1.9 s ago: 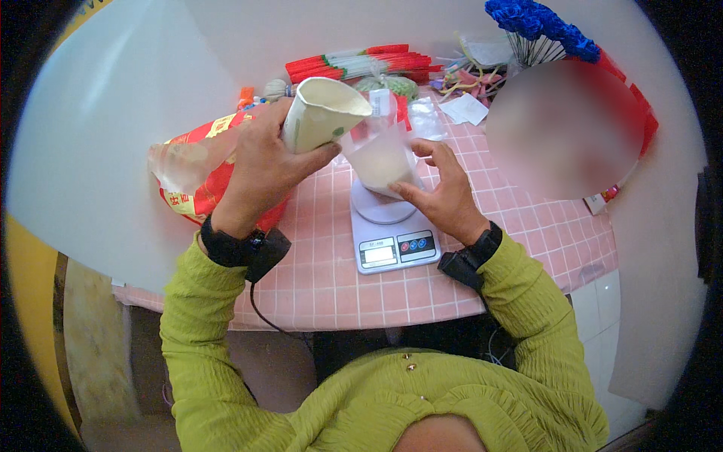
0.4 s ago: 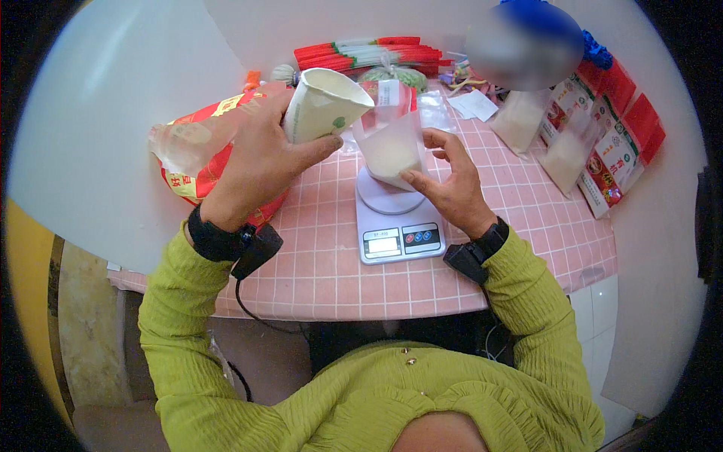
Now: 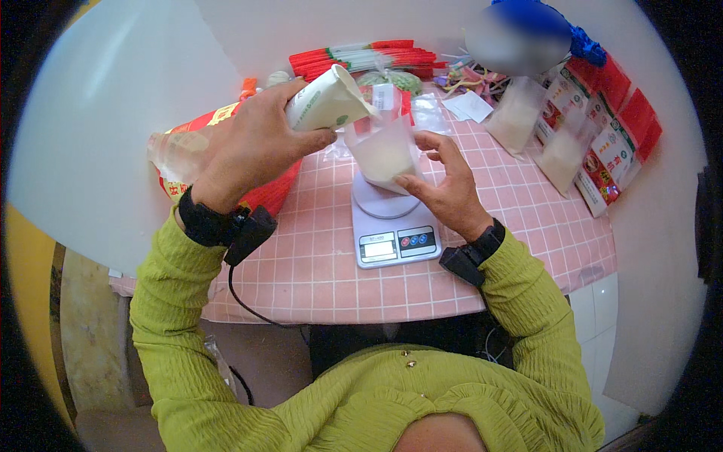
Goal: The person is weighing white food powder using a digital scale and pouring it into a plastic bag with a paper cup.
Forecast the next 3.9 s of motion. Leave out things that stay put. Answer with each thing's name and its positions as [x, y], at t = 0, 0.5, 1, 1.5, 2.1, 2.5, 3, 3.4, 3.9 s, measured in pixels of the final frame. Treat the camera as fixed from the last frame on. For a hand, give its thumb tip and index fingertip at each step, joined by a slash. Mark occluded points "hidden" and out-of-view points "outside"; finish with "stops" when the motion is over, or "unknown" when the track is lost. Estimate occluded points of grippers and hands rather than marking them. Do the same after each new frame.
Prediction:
white paper cup with green print: [328, 102] [329, 106] [327, 105] [275, 96] [293, 110] [299, 103] [232, 89] [293, 101] [323, 110]
left hand: [328, 134]/[316, 103] [330, 136]/[321, 100] [341, 139]/[317, 109] [298, 101]/[298, 95] [313, 129]/[300, 107] [315, 126]/[300, 100] [252, 93]/[246, 85] [318, 123]/[303, 99] [333, 141]/[315, 109]

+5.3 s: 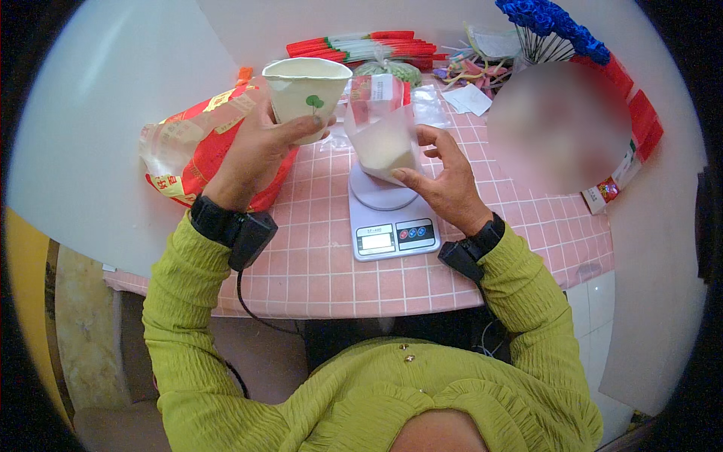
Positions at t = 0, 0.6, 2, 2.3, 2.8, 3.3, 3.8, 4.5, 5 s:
white paper cup with green print: [305, 95] [297, 96] [333, 86] [320, 92] [309, 98] [305, 149] [314, 180] [312, 181] [317, 174]
left hand: [318, 115]/[315, 87] [311, 129]/[303, 89] [329, 120]/[319, 85] [330, 118]/[316, 95] [316, 115]/[311, 101] [312, 167]/[314, 144] [331, 207]/[312, 169] [257, 152]/[235, 132] [330, 193]/[301, 152]

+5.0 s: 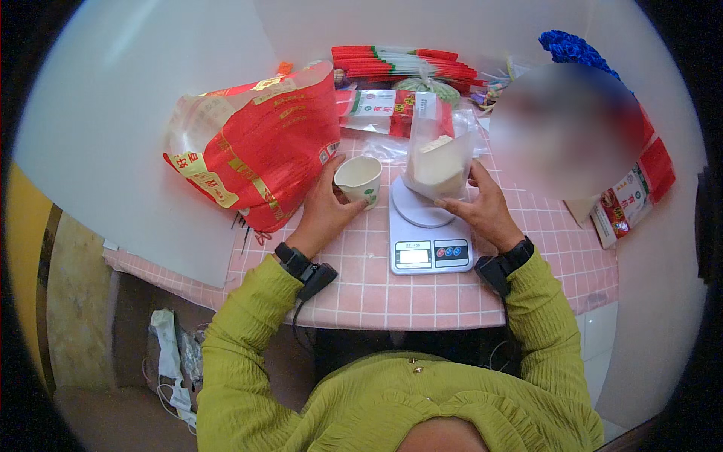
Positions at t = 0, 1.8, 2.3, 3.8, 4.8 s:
clear plastic bag of white powder: [439, 156] [461, 148] [460, 150] [440, 176] [445, 177]
left hand: [366, 202]/[341, 157] [419, 86]/[410, 75] [382, 192]/[349, 139] [447, 183]/[441, 160] [436, 199]/[443, 180]
right hand: [441, 203]/[454, 161] [503, 172]/[460, 151] [500, 168]/[471, 154] [486, 180]/[462, 164] [494, 172]/[484, 157]

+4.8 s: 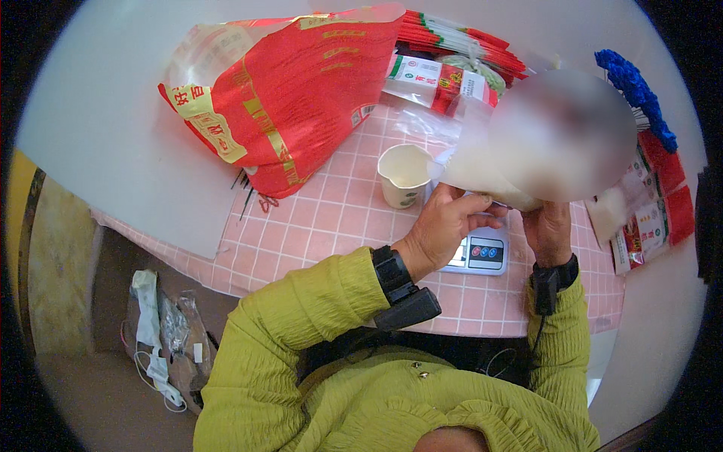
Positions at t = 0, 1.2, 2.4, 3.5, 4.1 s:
left hand: [485, 192]/[493, 172] [463, 173]/[496, 171] stops
right hand: [546, 177]/[533, 156] [553, 179]/[546, 159] [551, 169]/[548, 155] [550, 169]/[548, 160] [550, 168]/[546, 163]

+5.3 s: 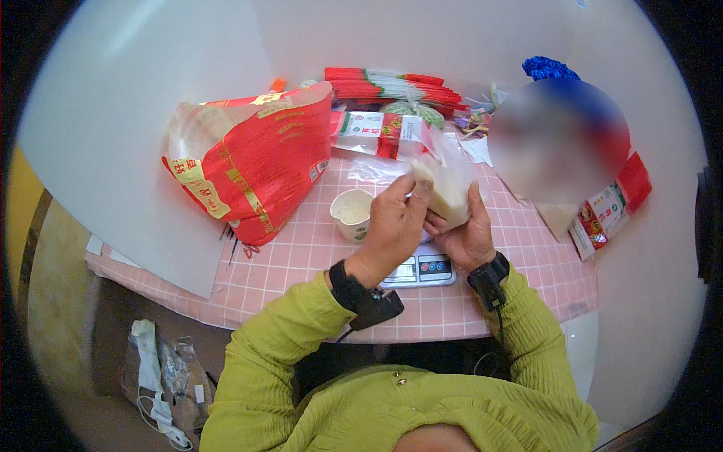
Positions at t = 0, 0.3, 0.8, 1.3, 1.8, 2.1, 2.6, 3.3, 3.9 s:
clear plastic bag of white powder: [445, 181] [441, 159] [414, 185] [418, 177] stops
left hand: [423, 181]/[434, 182] [422, 132]/[432, 144] [403, 166]/[401, 164] [377, 158]/[378, 160] [374, 172]/[375, 169] [352, 179]/[355, 173] [326, 182]/[328, 172] [340, 234]/[339, 204] [349, 235]/[346, 205]
right hand: [478, 179]/[432, 174] [471, 177]/[448, 164] [440, 199]/[439, 173] [448, 193]/[450, 191] [443, 198]/[443, 193] [446, 199]/[443, 192] [444, 195]/[442, 183] stops

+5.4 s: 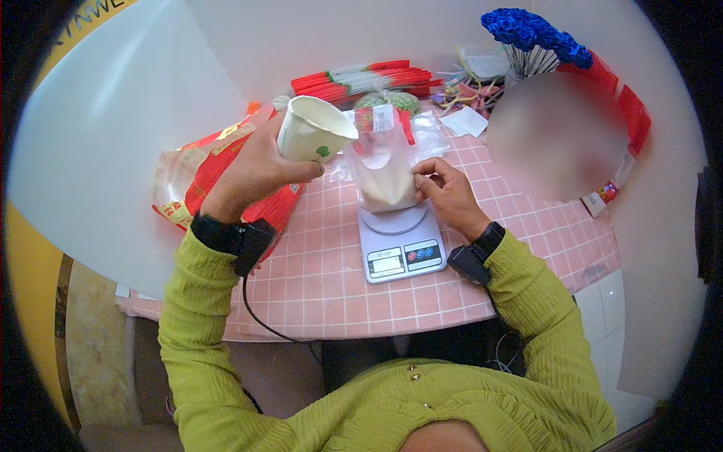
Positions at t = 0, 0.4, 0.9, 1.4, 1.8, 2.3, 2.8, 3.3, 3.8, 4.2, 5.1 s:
white paper cup with green print: [314, 131] [326, 122] [326, 122] [298, 152] [283, 171] [298, 182] [292, 176] [306, 118] [326, 121] [327, 123] [306, 184]
left hand: [320, 166]/[317, 122] [325, 159]/[324, 118] [323, 158]/[324, 117] [315, 171]/[313, 140] [305, 185]/[300, 157] [320, 200]/[314, 171] [316, 196]/[310, 170] [322, 147]/[315, 107] [326, 153]/[325, 114] [327, 155]/[330, 115] [325, 203]/[325, 176]
right hand: [416, 180]/[412, 172] [416, 179]/[412, 173] [417, 179]/[412, 173] [419, 178]/[414, 169] [427, 169]/[421, 156] [428, 167]/[419, 159] [423, 176]/[415, 168] [417, 175]/[412, 171] [417, 175]/[411, 172] [418, 175]/[413, 171] [420, 177]/[416, 166]

